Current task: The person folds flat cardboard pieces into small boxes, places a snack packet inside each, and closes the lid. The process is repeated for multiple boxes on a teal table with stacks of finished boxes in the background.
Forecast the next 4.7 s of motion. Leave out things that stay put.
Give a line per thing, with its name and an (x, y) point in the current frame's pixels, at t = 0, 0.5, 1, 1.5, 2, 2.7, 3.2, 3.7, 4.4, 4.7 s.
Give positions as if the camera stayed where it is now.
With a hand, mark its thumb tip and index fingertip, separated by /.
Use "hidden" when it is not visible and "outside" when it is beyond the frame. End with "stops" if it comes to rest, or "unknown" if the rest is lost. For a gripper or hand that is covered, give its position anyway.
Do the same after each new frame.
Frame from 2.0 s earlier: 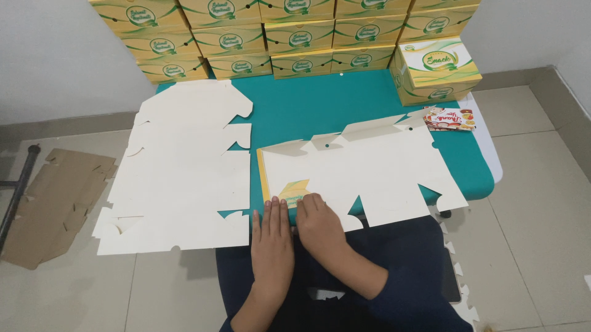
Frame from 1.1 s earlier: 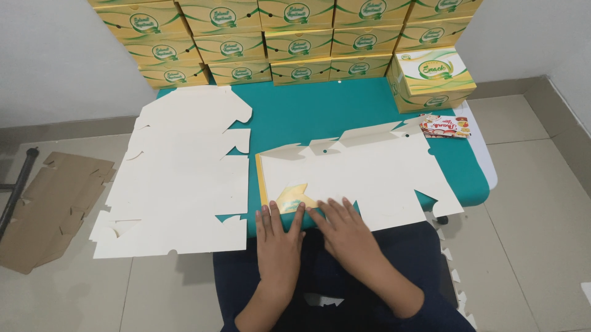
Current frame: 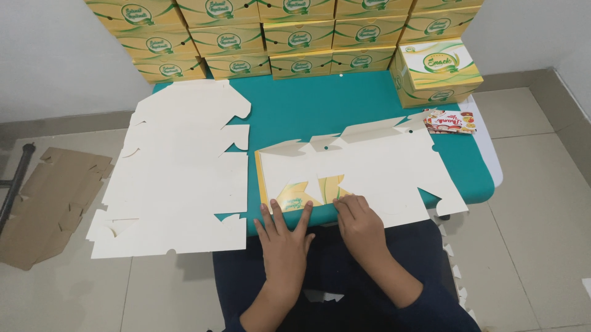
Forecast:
yellow cardboard snack box: (354, 172) (352, 172) (353, 172) (353, 171) (353, 167) (353, 167) (352, 168) (351, 167) (343, 154) (340, 156)
left hand: (314, 235)/(310, 202) (316, 233)/(309, 200) (316, 235)/(310, 201) (315, 235)/(309, 202) (314, 235)/(309, 201) (315, 236)/(310, 202) (315, 236)/(309, 201) (314, 237)/(309, 203) (312, 222)/(297, 187) (330, 239)/(304, 198)
right hand: (337, 204)/(334, 201) (335, 210)/(325, 200) (338, 213)/(327, 200) (373, 229)/(360, 204) (371, 183)/(379, 176) (387, 188)/(387, 194) (375, 194)/(375, 196) (425, 218)/(426, 192) (432, 159)/(428, 151) (418, 163)/(410, 146)

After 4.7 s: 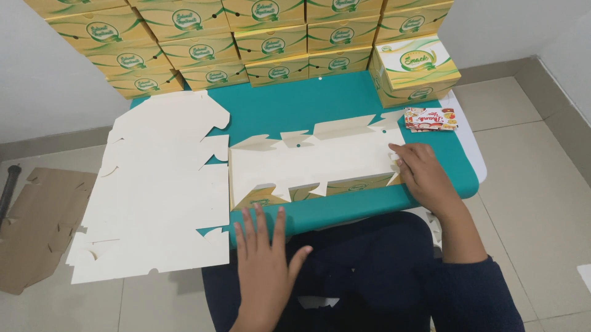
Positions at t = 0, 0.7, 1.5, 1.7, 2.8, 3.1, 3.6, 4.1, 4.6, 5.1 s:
left hand: (312, 247)/(283, 208) (364, 183)/(372, 169) (362, 185)/(369, 172) (362, 184)/(369, 172) (362, 187)/(373, 176) (356, 186)/(370, 170) (349, 197)/(376, 195) (301, 220)/(288, 205) (332, 188)/(342, 182) (345, 188)/(354, 182)
right hand: (400, 163)/(391, 146) (415, 185)/(431, 162) (408, 190)/(413, 182) (402, 191)/(405, 184) (385, 183)/(384, 174) (374, 185)/(372, 177) (357, 190)/(360, 177) stops

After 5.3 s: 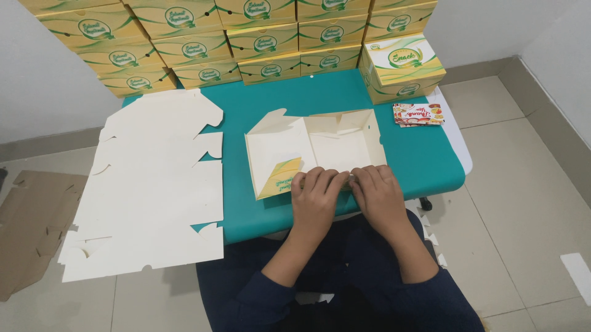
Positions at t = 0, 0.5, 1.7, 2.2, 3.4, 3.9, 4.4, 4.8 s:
yellow cardboard snack box: (316, 151) (327, 137) (324, 132) (330, 127) stops
left hand: (340, 178)/(347, 173) (289, 160)/(294, 148) (306, 164)/(300, 167) (308, 169)/(302, 167) (304, 175)/(304, 166) (306, 175)/(309, 164) (307, 174)/(309, 164) (298, 168)/(291, 166)
right hand: (351, 182)/(351, 173) (386, 177)/(376, 160) (363, 151)/(356, 151) (325, 165)/(324, 153) (334, 159)/(335, 148) (335, 161)/(334, 154) (324, 169)/(318, 159) (325, 172)/(321, 166)

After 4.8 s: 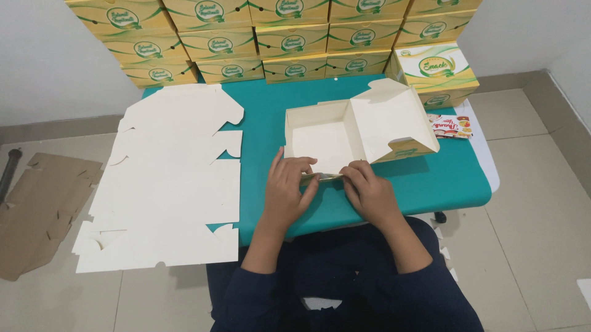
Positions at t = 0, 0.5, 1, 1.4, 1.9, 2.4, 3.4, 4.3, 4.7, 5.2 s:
yellow cardboard snack box: (356, 130) (356, 130) (355, 130) (356, 129) (355, 129) (355, 126) (358, 128) (337, 147) (331, 143) (332, 144)
left hand: (320, 174)/(314, 172) (314, 171)/(311, 170) (313, 171)/(310, 174) (319, 171)/(317, 169) (323, 172)/(324, 168) (320, 173)/(319, 172) (331, 180)/(330, 177) (298, 159)/(292, 139) (303, 162)/(290, 136) (304, 162)/(291, 138)
right hand: (346, 179)/(343, 173) (345, 178)/(342, 173) (344, 177)/(339, 167) (343, 177)/(336, 163) (344, 177)/(338, 162) (351, 176)/(339, 163) (350, 178)/(345, 175) (372, 152)/(376, 169) (428, 136)/(424, 117) (448, 137)/(446, 132)

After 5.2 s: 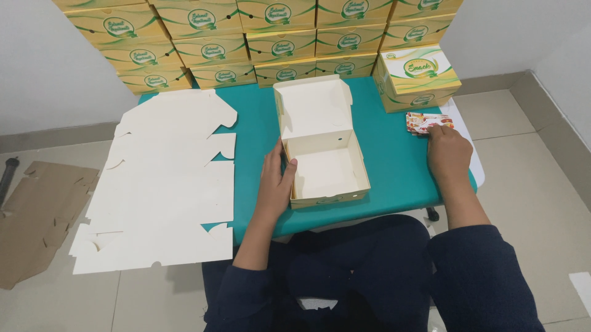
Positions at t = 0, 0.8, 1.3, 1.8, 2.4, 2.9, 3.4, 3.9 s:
yellow cardboard snack box: (320, 143) (317, 145) (315, 145) (321, 147) (330, 156) (333, 162) (334, 166) (333, 166)
red and white thank-you card: (430, 123) (314, 174) (315, 175) (324, 178) stops
right hand: (433, 136)/(431, 131) (321, 168)/(322, 167) (328, 169)/(320, 154) (377, 94)/(360, 103) (372, 163)/(367, 122) (373, 161)/(370, 129) (372, 162)/(370, 132) (373, 164)/(369, 137)

